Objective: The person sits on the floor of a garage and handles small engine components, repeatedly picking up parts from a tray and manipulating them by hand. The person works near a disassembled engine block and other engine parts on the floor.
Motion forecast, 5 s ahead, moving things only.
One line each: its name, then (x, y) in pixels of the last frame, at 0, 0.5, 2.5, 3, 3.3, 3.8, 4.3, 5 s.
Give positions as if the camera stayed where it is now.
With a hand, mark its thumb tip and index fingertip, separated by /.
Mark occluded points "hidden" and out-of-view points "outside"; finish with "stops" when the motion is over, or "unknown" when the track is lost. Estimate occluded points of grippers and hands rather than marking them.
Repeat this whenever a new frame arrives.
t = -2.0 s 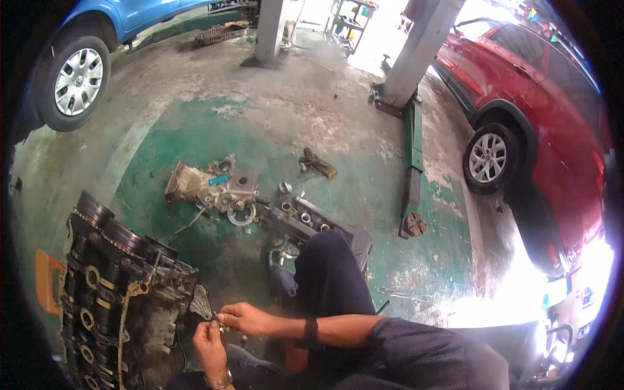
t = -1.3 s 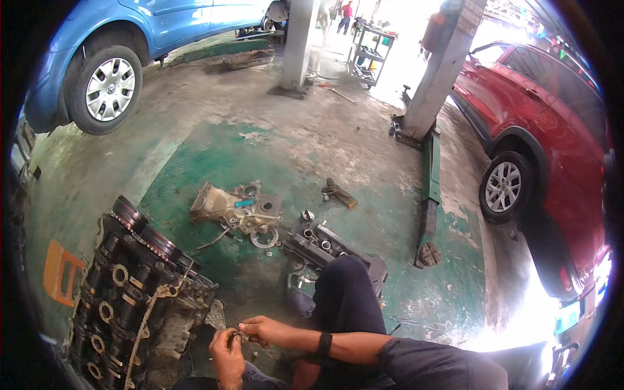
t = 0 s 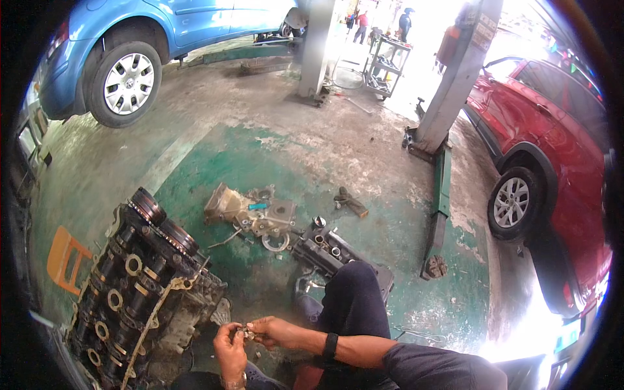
small metal chain tensioner: (247, 332) (244, 334) (453, 83) (279, 260) (237, 317) (239, 318) (240, 313) (248, 316)
left hand: (242, 331)/(242, 329) (229, 325)/(234, 326) (258, 317)/(260, 320) (252, 316)/(258, 320) (245, 314)/(250, 314) (246, 316)/(247, 313) (242, 315)/(247, 314) (251, 315)/(244, 303)
right hand: (248, 323)/(252, 335) (245, 328)/(252, 340) (456, 92)/(462, 75) (286, 270)/(280, 260) (246, 317)/(238, 311) (249, 318)/(244, 311) (245, 318)/(242, 312) (246, 316)/(247, 318)

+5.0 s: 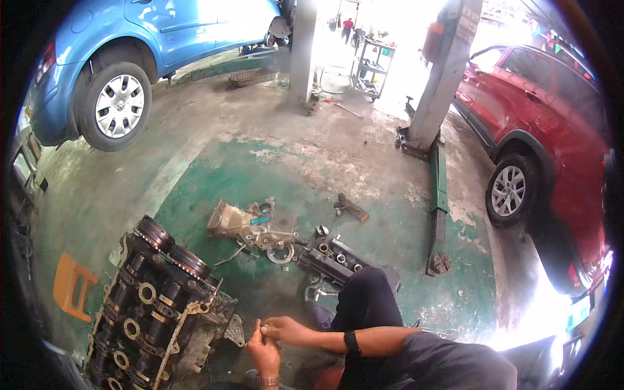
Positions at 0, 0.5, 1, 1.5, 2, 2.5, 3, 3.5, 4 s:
left hand: (266, 329)/(257, 318) (264, 330)/(264, 323) (267, 329)/(275, 328) (271, 330)/(269, 337) (265, 327)/(273, 331) (268, 329)/(266, 338) (266, 330)/(271, 327) (267, 331)/(269, 329) (255, 328)/(265, 323)
right hand: (261, 330)/(262, 332) (263, 317)/(263, 322) (262, 324)/(263, 329) (260, 325)/(263, 327) (260, 321)/(262, 328) (260, 328)/(261, 329) stops

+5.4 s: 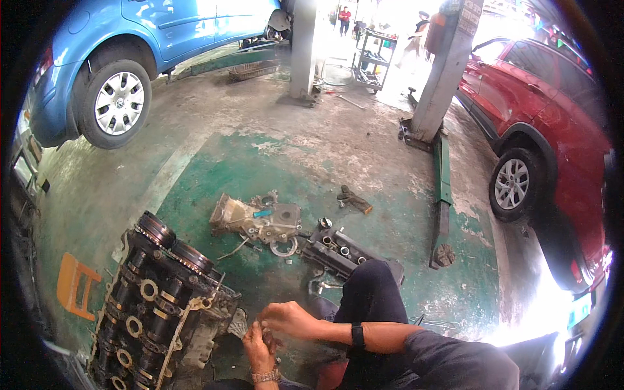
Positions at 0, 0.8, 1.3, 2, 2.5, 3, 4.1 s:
left hand: (255, 321)/(267, 326) (272, 325)/(273, 324) (265, 325)/(268, 324) (268, 325)/(270, 323) (267, 324)/(268, 322) (263, 323)/(263, 320) (256, 322)/(260, 322)

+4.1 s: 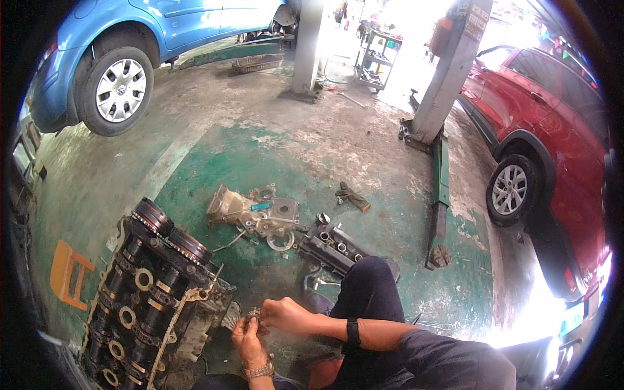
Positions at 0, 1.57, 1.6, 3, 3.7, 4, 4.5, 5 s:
left hand: (251, 316)/(255, 317) (258, 321)/(259, 326) (258, 321)/(259, 326) (245, 321)/(255, 314) (253, 319)/(259, 320) (254, 318)/(259, 319) (264, 323)/(264, 321) (238, 321)/(249, 313)
right hand: (264, 323)/(266, 314) (273, 329)/(272, 323) (273, 328)/(272, 322) (268, 318)/(267, 314) (267, 321)/(277, 321) (268, 323)/(276, 320) (264, 313)/(277, 325) (267, 305)/(269, 316)

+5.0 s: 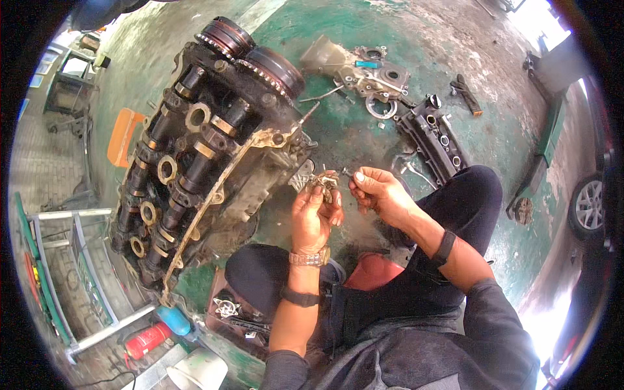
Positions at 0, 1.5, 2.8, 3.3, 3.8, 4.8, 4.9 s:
small metal chain tensioner: (324, 184) (332, 190) (337, 189) (335, 200) (338, 192) (335, 194) (334, 195)
left hand: (315, 185)/(331, 177) (323, 186)/(336, 190) (331, 190)/(334, 191) (330, 190)/(334, 204) (328, 188)/(336, 203) (331, 189)/(335, 199) (331, 191)/(334, 198)
right hand: (356, 174)/(354, 187) (337, 199)/(341, 188) (342, 187)/(339, 179) (338, 203)/(339, 193) (339, 195)/(343, 188) (339, 193)/(342, 188) (338, 192)/(340, 193)

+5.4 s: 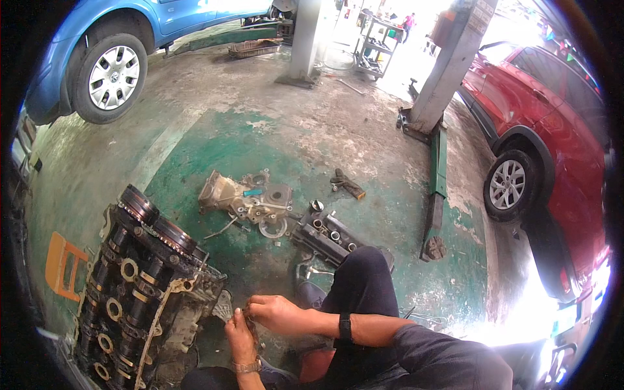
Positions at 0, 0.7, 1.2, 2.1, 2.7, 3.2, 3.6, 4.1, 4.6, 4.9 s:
small metal chain tensioner: (247, 315) (249, 313) (247, 312) (252, 316) (249, 313) (248, 316) (251, 315) (258, 298) (261, 289) (263, 302)
left hand: (237, 309)/(250, 322) (239, 309)/(253, 326) (241, 308)/(253, 316) (248, 314)/(252, 318) (246, 316)/(246, 310) (238, 315)/(239, 309) (246, 312)/(246, 308) (246, 311)/(246, 304) (257, 309)/(256, 305) (260, 311)/(260, 310)
right hand: (256, 318)/(252, 313) (252, 321)/(253, 311) (252, 320)/(247, 310) (254, 311)/(256, 310) (251, 312)/(256, 314) (248, 314)/(252, 318) (250, 309)/(255, 316) (258, 293)/(258, 296) (259, 293)/(252, 289) (260, 307)/(258, 304)

